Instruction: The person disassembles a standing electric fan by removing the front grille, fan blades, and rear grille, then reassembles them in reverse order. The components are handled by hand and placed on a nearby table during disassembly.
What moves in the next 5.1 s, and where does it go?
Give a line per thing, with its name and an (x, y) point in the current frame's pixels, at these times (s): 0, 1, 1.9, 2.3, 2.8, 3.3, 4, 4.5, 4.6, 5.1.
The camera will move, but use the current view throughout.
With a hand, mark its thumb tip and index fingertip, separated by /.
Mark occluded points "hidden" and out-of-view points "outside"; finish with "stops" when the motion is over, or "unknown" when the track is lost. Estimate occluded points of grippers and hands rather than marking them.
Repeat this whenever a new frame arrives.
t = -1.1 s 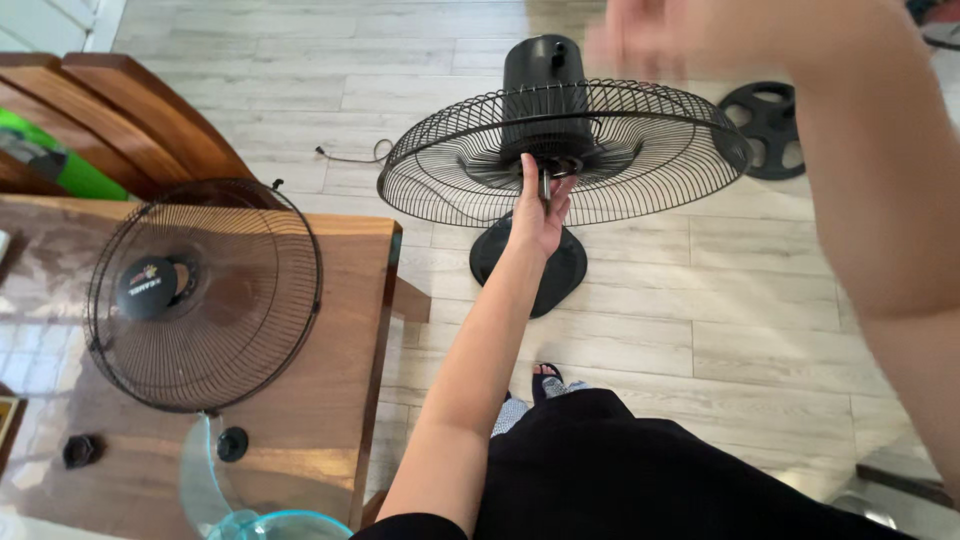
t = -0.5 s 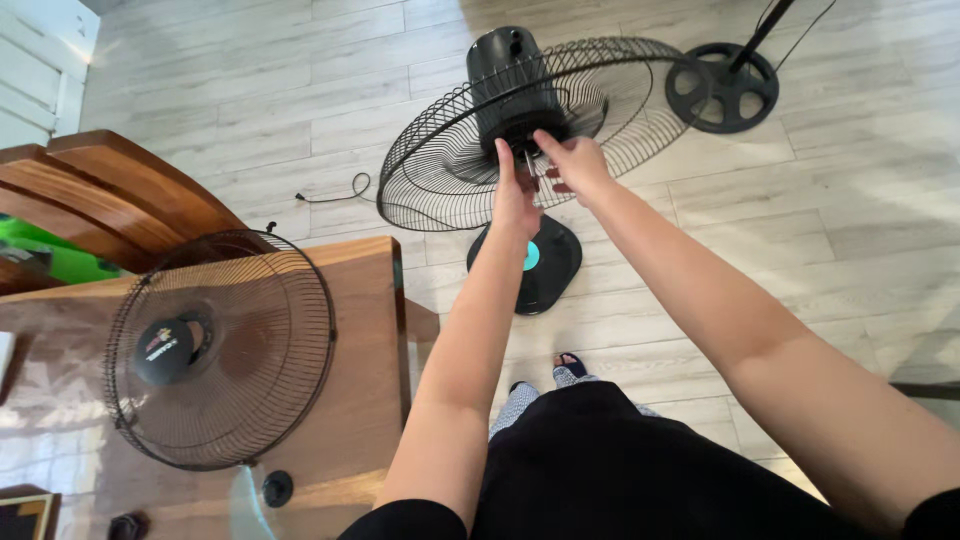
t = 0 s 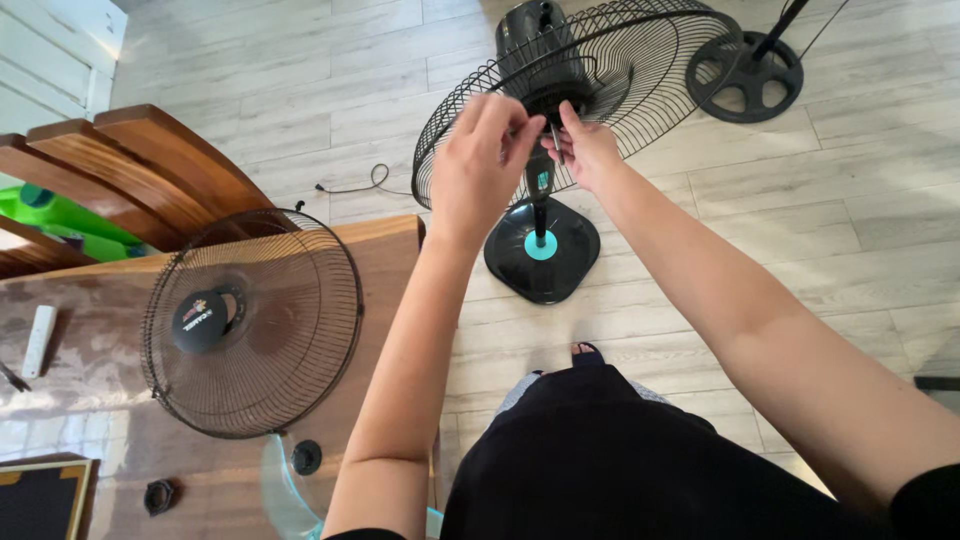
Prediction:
black wire rear fan grille: (564, 110) (565, 101) (578, 102) (584, 104) (571, 117) (558, 118) (559, 121) (543, 120) stops
left hand: (532, 128)/(510, 110) (464, 42)/(482, 11) (444, 163)/(391, 142) (535, 188)/(514, 182) (545, 162)/(518, 142) (543, 164)/(523, 154) (538, 162)/(527, 158) (492, 173)/(516, 178) (467, 185)/(496, 184) (230, 375)/(249, 356)
right hand: (565, 106)/(557, 125) (562, 110)/(571, 120) (541, 120)/(570, 126) (553, 122)/(582, 127) (545, 131)/(574, 128) (541, 140)/(565, 135) (552, 143)/(577, 138) (510, 177)/(518, 177) (487, 189)/(493, 189) (252, 362)/(255, 348)

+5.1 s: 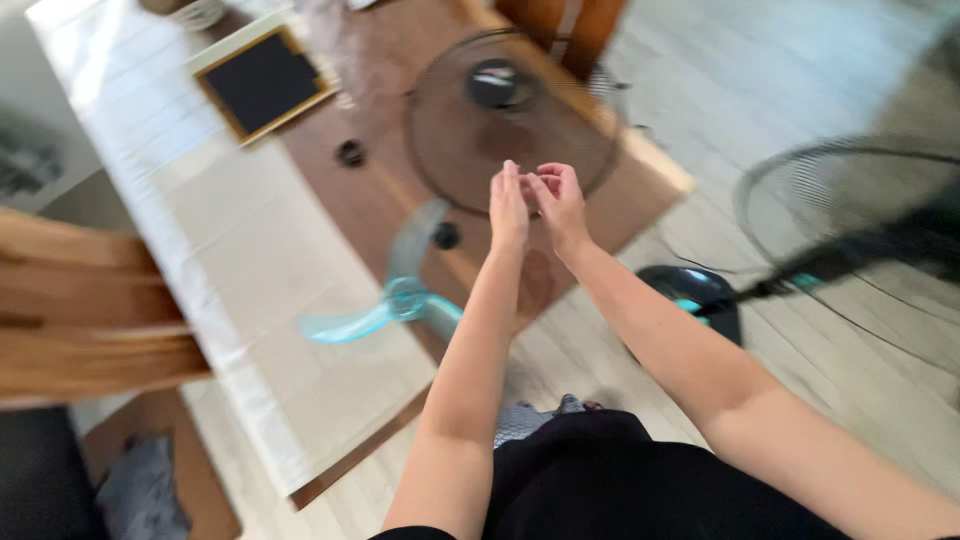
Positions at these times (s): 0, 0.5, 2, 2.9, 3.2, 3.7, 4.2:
black wire rear fan grille: (882, 245) (882, 245) (882, 245) (878, 288) (880, 299) (882, 286) (881, 279)
black plastic grille lock nut: (350, 153) (350, 153) (782, 290) (942, 329) (958, 326) outside outside
left hand: (507, 170)/(520, 171) (381, 183)/(358, 168) (752, 290)/(764, 278) (875, 277)/(870, 280) (867, 279)/(874, 287) (872, 268)/(887, 273) (869, 264)/(887, 272)
right hand: (533, 180)/(541, 173) (381, 167)/(390, 163) (761, 288)/(771, 285) (942, 305)/(946, 311) (929, 303)/(933, 312) outside outside

